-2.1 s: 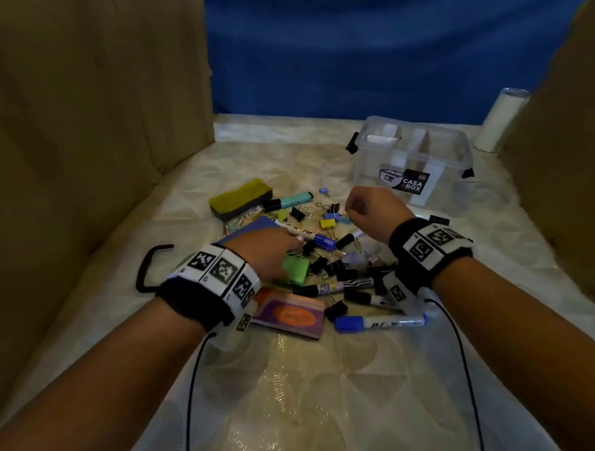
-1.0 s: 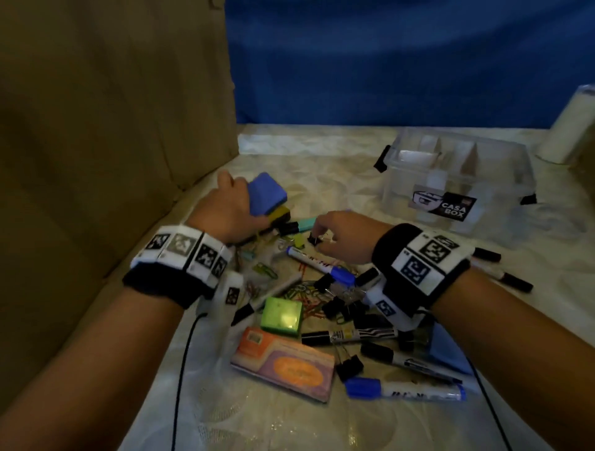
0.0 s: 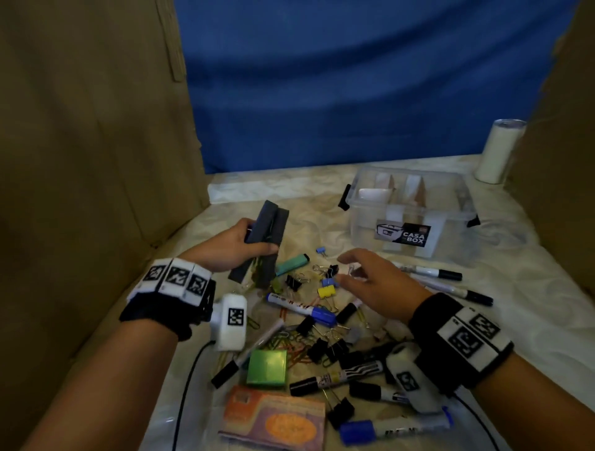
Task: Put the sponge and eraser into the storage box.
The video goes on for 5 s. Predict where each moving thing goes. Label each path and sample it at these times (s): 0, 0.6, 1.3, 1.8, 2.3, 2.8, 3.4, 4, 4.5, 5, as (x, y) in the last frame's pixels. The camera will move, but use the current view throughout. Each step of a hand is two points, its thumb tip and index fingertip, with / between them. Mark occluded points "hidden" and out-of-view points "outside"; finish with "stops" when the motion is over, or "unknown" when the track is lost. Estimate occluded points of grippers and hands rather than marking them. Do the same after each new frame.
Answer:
yellow and grey sponge eraser: (271, 246) (323, 265) (300, 254) (314, 254) (357, 254) (332, 273) (320, 279) (319, 285) (357, 324) (351, 276)
blue and grey sponge eraser: (256, 240) (292, 255) (269, 254) (285, 251) (289, 258) (286, 253) (289, 244) (292, 237) (268, 243) (313, 275)
left hand: (277, 244)/(265, 228) (323, 261)/(326, 238) (294, 249)/(303, 244) (309, 249)/(317, 246) (316, 247)/(321, 244) (292, 216)/(313, 241) (306, 209)/(320, 236) (293, 200)/(320, 230) (268, 210)/(287, 225) (318, 253)/(323, 241)
right hand: (334, 275)/(336, 259) (325, 228)/(316, 235) (343, 297)/(320, 276) (340, 275)/(340, 251) (360, 208)/(359, 210) (310, 298)/(308, 242) (304, 304)/(296, 244) (307, 315)/(304, 264) (358, 341)/(348, 316) (321, 238)/(325, 239)

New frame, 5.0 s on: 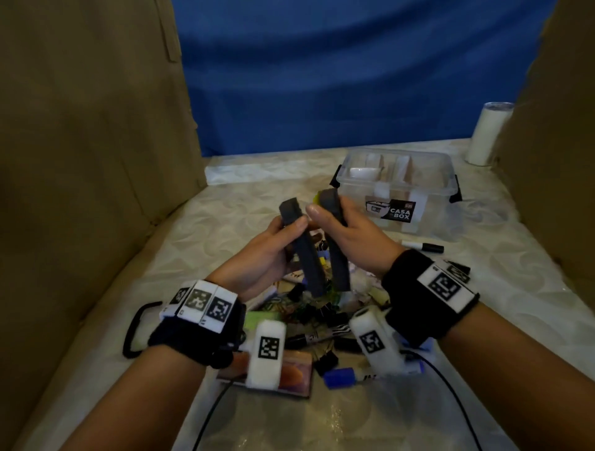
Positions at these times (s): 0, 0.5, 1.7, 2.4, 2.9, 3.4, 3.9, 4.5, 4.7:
yellow and grey sponge eraser: (335, 240) (352, 239) (364, 239) (364, 211) (376, 154) (405, 130) (459, 101) (439, 138) (433, 143)
blue and grey sponge eraser: (303, 246) (335, 239) (342, 239) (346, 215) (368, 164) (398, 139) (446, 112) (427, 140) (422, 146)
orange and purple eraser: (284, 374) (284, 374) (299, 245) (345, 220) (382, 175) (414, 144) (448, 111) (424, 139) (419, 145)
left hand: (305, 219)/(312, 211) (326, 269)/(313, 244) (298, 203)/(301, 207) (348, 185)/(336, 179) (349, 118)/(345, 131) (391, 91)/(390, 125) (410, 69)/(406, 97) (371, 174)/(361, 179) (369, 176)/(360, 185)
right hand: (308, 205)/(313, 209) (311, 228)/(324, 217) (326, 211)/(335, 202) (363, 182)/(349, 176) (370, 211)/(383, 152) (404, 179)/(417, 122) (432, 143)/(453, 94) (417, 159)/(432, 142) (412, 158)/(429, 151)

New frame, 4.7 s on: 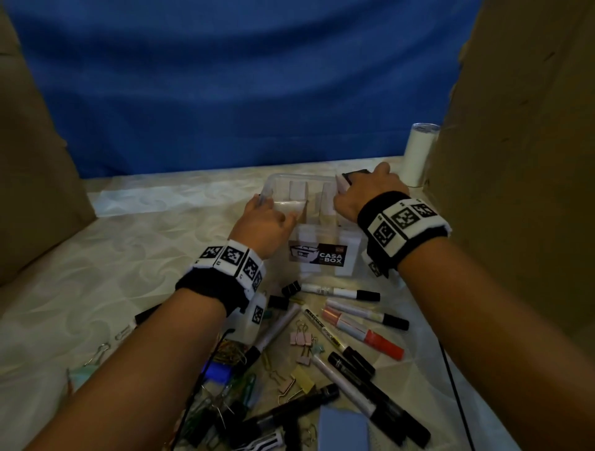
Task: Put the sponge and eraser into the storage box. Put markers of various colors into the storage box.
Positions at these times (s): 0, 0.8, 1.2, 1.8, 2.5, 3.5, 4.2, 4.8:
white marker with black cap: (339, 293) (339, 293) (339, 293) (339, 293) (360, 292) (270, 236) hidden hidden
slim grey marker with black cap: (367, 314) (367, 314) (367, 314) (385, 305) (456, 217) hidden hidden hidden
red marker: (363, 334) (363, 334) (363, 334) (363, 334) (351, 299) (253, 255) (298, 248) (334, 242)
left hand: (290, 213)/(283, 221) (290, 216)/(290, 211) (308, 236)/(311, 211) (347, 321)/(354, 311) (336, 295)/(327, 288) (247, 283)/(264, 235) (329, 208)/(326, 191) (259, 297)/(270, 300)
right hand: (338, 193)/(358, 181) (329, 207)/(362, 217) (383, 224)/(384, 217) (400, 304)/(403, 303) (457, 185)/(443, 175) (353, 198)/(356, 192) (357, 221)/(376, 203) (361, 282)/(368, 264)

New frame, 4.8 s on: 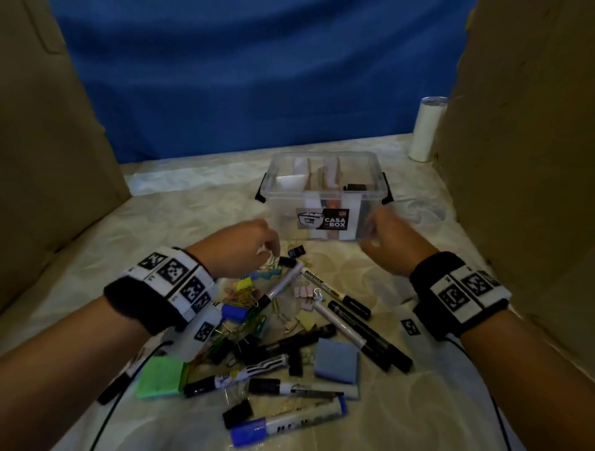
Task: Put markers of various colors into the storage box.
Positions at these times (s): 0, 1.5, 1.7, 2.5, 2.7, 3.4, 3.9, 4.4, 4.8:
black-capped marker with yellow and white label: (335, 292) (317, 174) (317, 175) hidden hidden hidden hidden hidden hidden
slim white marker with black cap: (277, 290) (254, 227) (256, 222) (322, 165) hidden hidden hidden hidden hidden
pale grey marker with black cap: (350, 333) (350, 333) (350, 333) (350, 333) (350, 333) (350, 333) (350, 333) (346, 291) (305, 329)
thick black marker: (370, 336) (370, 336) (370, 336) (370, 336) (370, 336) (370, 336) (375, 326) (399, 205) (360, 186)
left hand: (268, 251)/(278, 255) (246, 232)/(243, 228) (248, 228)/(248, 221) (317, 171)/(326, 166) (337, 177)/(332, 172) (305, 298)/(319, 293) (345, 316)/(353, 304) (325, 279)/(331, 272) (290, 340)/(276, 334)
right hand: (358, 240)/(366, 225) (321, 181)/(325, 186) (318, 204)/(330, 183) (353, 189)/(372, 182) (353, 192)/(365, 188) (355, 254)/(358, 246) (377, 331)/(396, 338) (397, 201)/(398, 190) (357, 187)/(351, 168)

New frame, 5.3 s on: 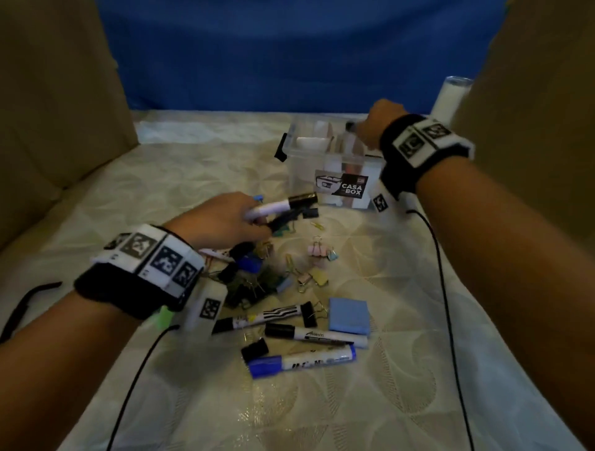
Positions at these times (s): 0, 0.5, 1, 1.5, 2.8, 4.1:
pale grey marker with black cap: (279, 206) (245, 181) (300, 132) (265, 167) hidden hidden
black marker: (284, 219) (245, 205) (317, 162) (352, 123) hidden hidden
black and white striped marker: (260, 318) (260, 318) (260, 318) (260, 318) (260, 318) (268, 267)
white whiteboard marker with black cap: (316, 336) (316, 336) (316, 336) (316, 336) (316, 336) (278, 332)
thick white marker with blue cap: (302, 361) (302, 361) (302, 361) (302, 361) (302, 361) (281, 346)
left hand: (274, 230)/(265, 233) (242, 204)/(232, 220) (306, 153)/(303, 168) (253, 179)/(269, 171) (363, 140)/(358, 138) (275, 274)/(272, 269)
right hand: (353, 128)/(369, 129) (334, 135)/(338, 135) (312, 168)/(305, 170) (343, 107)/(362, 108) (377, 153)/(401, 143) (292, 348)/(289, 325)

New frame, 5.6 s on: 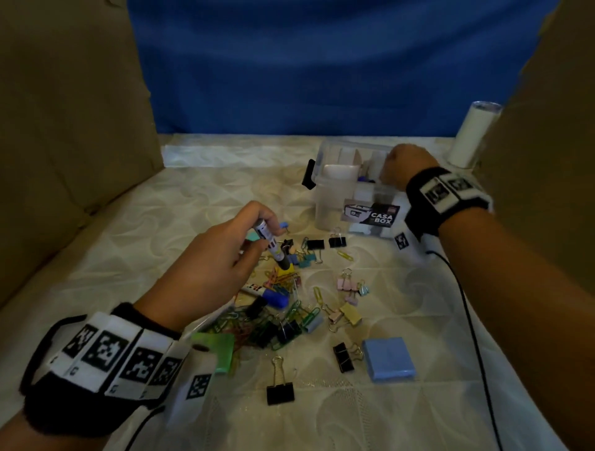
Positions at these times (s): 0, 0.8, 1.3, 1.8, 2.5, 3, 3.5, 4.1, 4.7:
black and white striped marker: (272, 244) (381, 165) hidden hidden hidden hidden hidden hidden hidden
white marker with blue cap: (263, 294) (263, 294) (263, 294) (263, 294) (271, 240) (376, 169) (364, 174) (387, 177) hidden
teal marker with black cap: (256, 233) (256, 233) (256, 233) (256, 233) (256, 233) (262, 237) (260, 224) (329, 184) hidden
thin white marker with black cap: hidden hidden (193, 343) (193, 343) (220, 217) (263, 230) (264, 216) (350, 203) (395, 182)
left hand: (270, 241)/(280, 234) (381, 163)/(392, 153) (331, 182)/(338, 171) (194, 301)/(194, 304) (224, 221)/(217, 219) (253, 236)/(261, 227) (254, 223)/(263, 215) (317, 207)/(346, 195) (381, 174)/(400, 177)
right hand: (388, 167)/(396, 166) (410, 183)/(434, 172) (411, 184)/(433, 173) (299, 220)/(297, 222) (291, 221)/(296, 220) (374, 185)/(367, 171) (360, 186)/(373, 178) (422, 181)/(432, 170) (420, 182)/(432, 169)

